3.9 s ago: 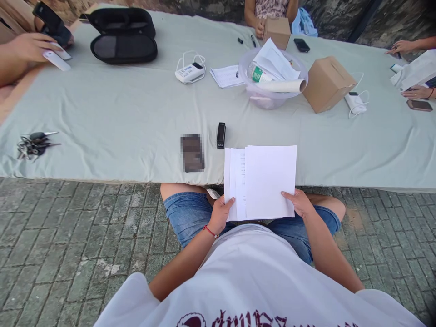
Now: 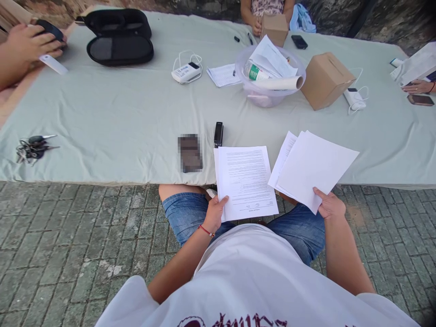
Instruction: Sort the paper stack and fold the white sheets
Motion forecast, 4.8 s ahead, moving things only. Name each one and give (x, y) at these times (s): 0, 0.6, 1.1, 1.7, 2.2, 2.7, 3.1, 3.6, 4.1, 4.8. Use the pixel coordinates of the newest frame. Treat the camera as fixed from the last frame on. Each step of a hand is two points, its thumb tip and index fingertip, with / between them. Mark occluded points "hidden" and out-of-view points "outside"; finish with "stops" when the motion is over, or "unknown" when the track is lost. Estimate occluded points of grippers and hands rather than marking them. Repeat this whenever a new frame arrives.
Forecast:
stack of white papers: (245, 183) (229, 184) (243, 182) (244, 183) (232, 184) (244, 185) stops
blank white sheets: (313, 169) (262, 178) (301, 170) (303, 169) (274, 175) (248, 182) (301, 167) (319, 168) (289, 174) (246, 184)
right hand: (314, 188)/(316, 186) (276, 188)/(274, 185) (306, 185)/(308, 181) (309, 185)/(312, 181) (288, 189)/(286, 185) (274, 187)/(272, 186) (311, 182)/(313, 181) (310, 183)/(310, 182) unknown

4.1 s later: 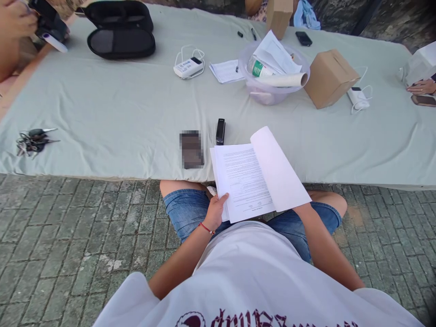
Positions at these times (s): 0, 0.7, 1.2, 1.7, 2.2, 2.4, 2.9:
stack of white papers: (242, 182) (245, 182) (245, 185) (243, 184) (248, 188) (255, 182) (303, 146)
blank white sheets: (291, 173) (247, 181) hidden hidden hidden hidden hidden
left hand: (230, 194)/(231, 190) (225, 192)/(231, 191) (232, 198)/(232, 194) (236, 201)/(237, 196) (237, 190)/(238, 186) (244, 187)/(245, 184) (260, 165)/(263, 152)

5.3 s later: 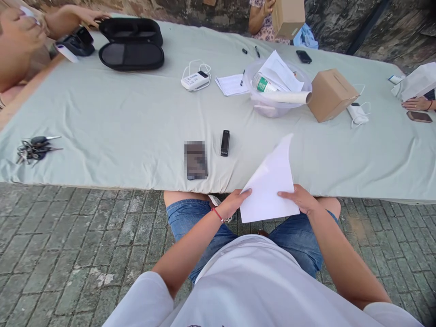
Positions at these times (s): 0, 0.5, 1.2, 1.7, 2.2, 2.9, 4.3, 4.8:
stack of white papers: (270, 186) (261, 194) (259, 195) (259, 197) (262, 205) (261, 207) stops
left hand: (253, 191)/(255, 193) (249, 198)/(254, 200) (250, 204)/(252, 201) (247, 201)/(249, 200) (248, 206)/(252, 206) (245, 202)/(250, 205) (241, 191)/(246, 201) (240, 192)/(244, 202)
right hand: (279, 197)/(276, 194) (280, 203)/(275, 197) (282, 206)/(276, 202) (282, 211)/(276, 209) (268, 169)/(263, 165) (245, 170)/(241, 163) (239, 177)/(234, 176) (248, 169)/(244, 171)

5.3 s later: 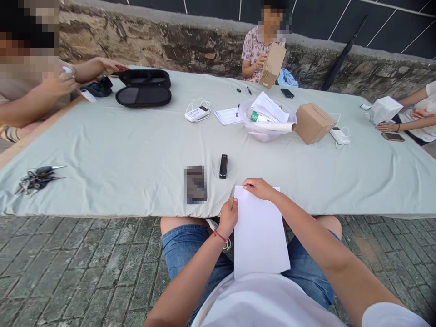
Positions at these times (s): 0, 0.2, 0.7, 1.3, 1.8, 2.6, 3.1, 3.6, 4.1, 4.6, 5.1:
stack of white papers: (261, 231) (260, 229) (263, 230) (263, 231) (262, 231) (252, 197) (251, 200) (251, 200) (250, 200) (251, 200) (249, 197)
left hand: (237, 198)/(239, 205) (238, 196)/(237, 206) (238, 194)/(242, 197) (238, 198)/(241, 201) (239, 196)/(242, 202) (231, 185)/(231, 190) (232, 187)/(232, 188) (230, 187)/(231, 189) (230, 187)/(231, 190) (230, 187)/(232, 188) (226, 186)/(229, 190)
right hand: (246, 187)/(244, 190) (246, 185)/(244, 189) (243, 185)/(238, 187) (239, 189)/(233, 186) (239, 186)/(243, 191) (265, 191)/(260, 189) (269, 187)/(264, 187) (272, 185)/(269, 188) (272, 185)/(270, 189) (272, 184)/(268, 186) (268, 187)/(262, 184)

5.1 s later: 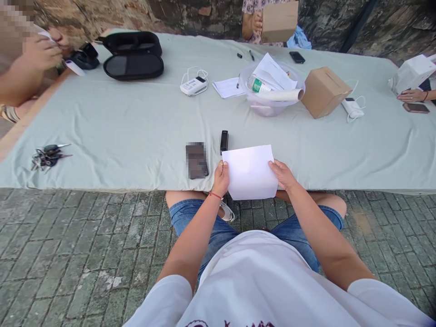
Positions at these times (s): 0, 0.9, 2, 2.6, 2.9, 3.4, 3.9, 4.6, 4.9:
stack of white papers: (250, 173) (252, 176) (251, 177) (262, 201) (262, 201) (262, 201) stops
left hand: (227, 161)/(230, 166) (225, 162)/(229, 165) (226, 163)/(229, 165) (242, 185)/(243, 184) (245, 196)/(248, 196) (241, 192)/(247, 194) (241, 190)/(245, 193) (236, 168)/(235, 161) (237, 168)/(235, 161)
right hand: (270, 162)/(264, 160) (271, 172)/(265, 173) (272, 173)/(266, 173) (279, 204)/(273, 205) (279, 205)/(273, 206) (277, 208)/(272, 209) (277, 207)/(272, 209) (277, 210)/(270, 210) (276, 211)/(270, 209)

